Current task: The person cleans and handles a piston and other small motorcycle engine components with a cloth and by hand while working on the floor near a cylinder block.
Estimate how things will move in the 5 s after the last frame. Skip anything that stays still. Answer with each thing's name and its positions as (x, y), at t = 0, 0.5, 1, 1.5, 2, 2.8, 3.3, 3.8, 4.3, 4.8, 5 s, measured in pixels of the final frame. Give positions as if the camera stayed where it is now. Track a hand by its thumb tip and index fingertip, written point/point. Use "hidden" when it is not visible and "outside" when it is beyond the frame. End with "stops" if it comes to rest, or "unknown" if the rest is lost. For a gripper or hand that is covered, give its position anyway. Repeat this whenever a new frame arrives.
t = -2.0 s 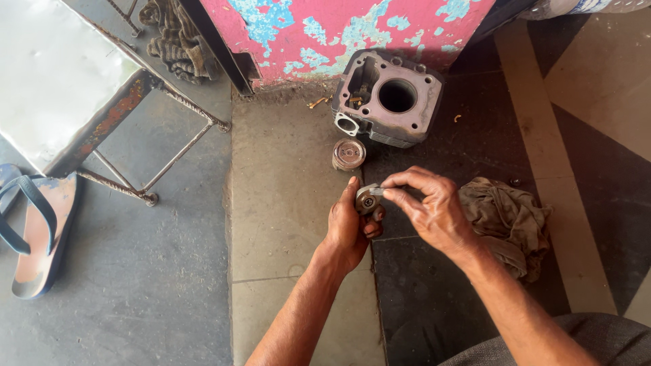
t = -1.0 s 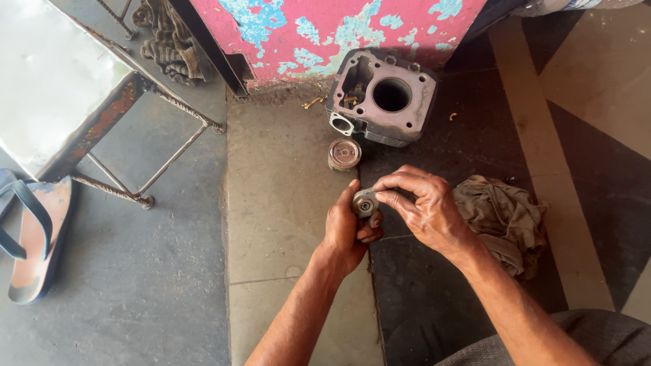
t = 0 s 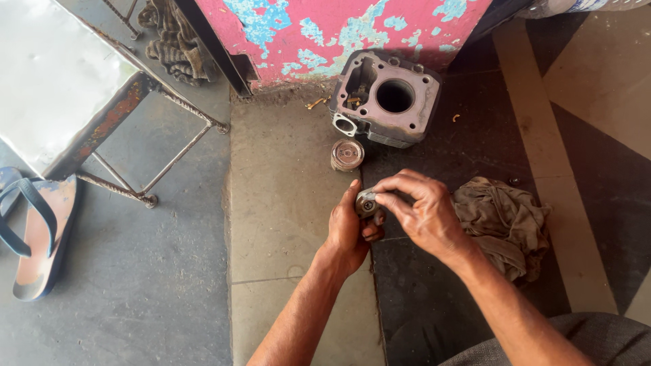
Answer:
small metal chain tensioner with oval flange: (367, 203) (365, 204) (368, 202) (367, 200) (368, 199) (366, 201) (362, 199) (360, 199) stops
left hand: (353, 181)/(373, 202) (352, 182)/(373, 202) (354, 182)/(378, 199) (351, 181)/(379, 194) (353, 179)/(376, 199) (350, 181)/(376, 199) (350, 178)/(369, 199) (345, 179)/(369, 195) (338, 174)/(365, 194) (337, 179)/(362, 190) (339, 181)/(361, 193)
right hand: (381, 194)/(378, 192) (381, 194)/(379, 189) (378, 199)/(375, 192) (381, 196)/(378, 191) (381, 196)/(376, 189) (377, 200)/(373, 191) (372, 205)/(368, 198) (383, 197)/(381, 189) (385, 192)/(383, 188) (373, 198)/(372, 199) (373, 198)/(371, 199)

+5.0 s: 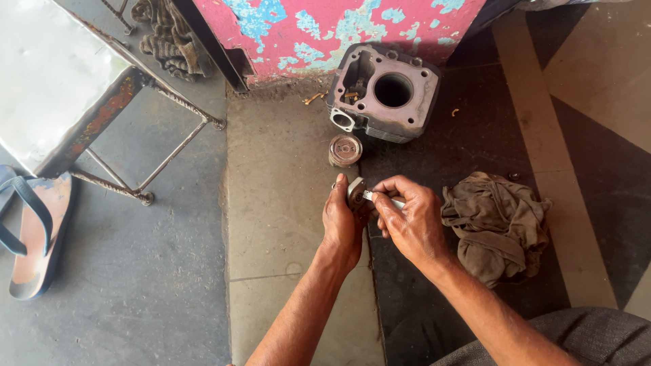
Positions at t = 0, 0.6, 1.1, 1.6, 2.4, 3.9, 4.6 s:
thin flat metal scraper blade: (382, 199) (384, 199) (376, 196) (370, 199) (368, 201) (372, 194) (374, 195)

